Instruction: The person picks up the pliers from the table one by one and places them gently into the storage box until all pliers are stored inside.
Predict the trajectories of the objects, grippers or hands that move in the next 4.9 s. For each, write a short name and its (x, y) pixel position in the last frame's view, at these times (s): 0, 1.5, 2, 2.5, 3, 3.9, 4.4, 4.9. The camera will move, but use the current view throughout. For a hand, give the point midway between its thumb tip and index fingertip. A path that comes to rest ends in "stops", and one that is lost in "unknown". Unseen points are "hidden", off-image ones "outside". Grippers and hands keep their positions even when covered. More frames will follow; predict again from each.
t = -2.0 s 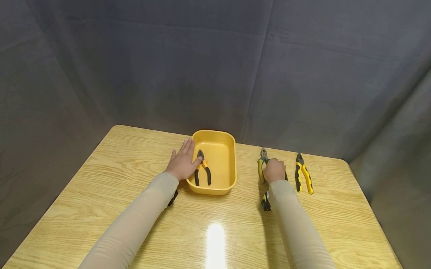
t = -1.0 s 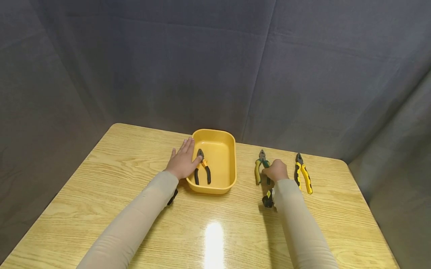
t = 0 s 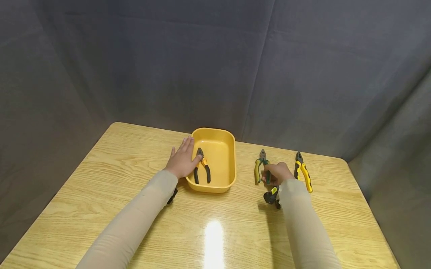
right hand: (261, 169) (264, 166) (264, 166) (265, 165) (264, 166) (262, 165) (261, 162) (261, 160)

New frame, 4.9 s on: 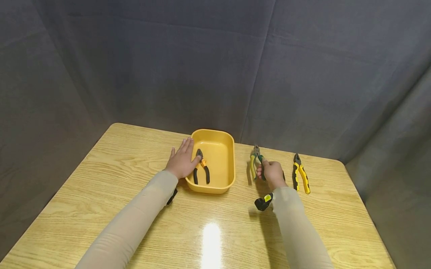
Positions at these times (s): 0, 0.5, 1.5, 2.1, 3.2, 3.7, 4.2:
green and yellow handled pliers: (257, 159) (253, 156) (247, 152) (240, 149) (230, 145) (226, 144) (222, 145)
right hand: (259, 161) (257, 159) (250, 155) (245, 152) (234, 148) (231, 148) (227, 149)

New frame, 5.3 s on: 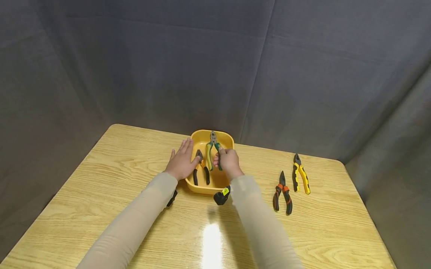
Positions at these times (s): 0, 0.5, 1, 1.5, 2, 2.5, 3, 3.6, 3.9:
green and yellow handled pliers: (213, 148) (213, 150) (212, 151) (211, 154) (210, 156) (209, 158) stops
right hand: (219, 151) (219, 152) (218, 154) (217, 156) (217, 157) stops

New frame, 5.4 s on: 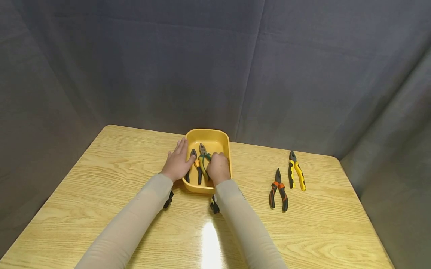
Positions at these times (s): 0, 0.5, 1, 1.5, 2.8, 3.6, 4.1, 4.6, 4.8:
right hand: (213, 160) (213, 160) (213, 159) (211, 156) (215, 144) (229, 144) (238, 149) (251, 156) (254, 159)

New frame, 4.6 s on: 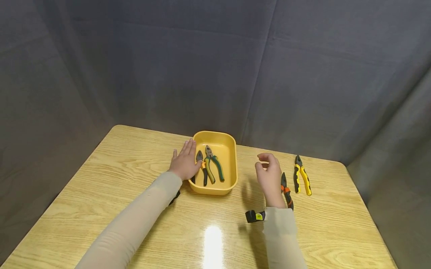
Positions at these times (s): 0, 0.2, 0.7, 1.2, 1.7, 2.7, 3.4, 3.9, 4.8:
right hand: (257, 158) (260, 162) (266, 167) (274, 171) (280, 176) (289, 183) (287, 189) (286, 192) (285, 196)

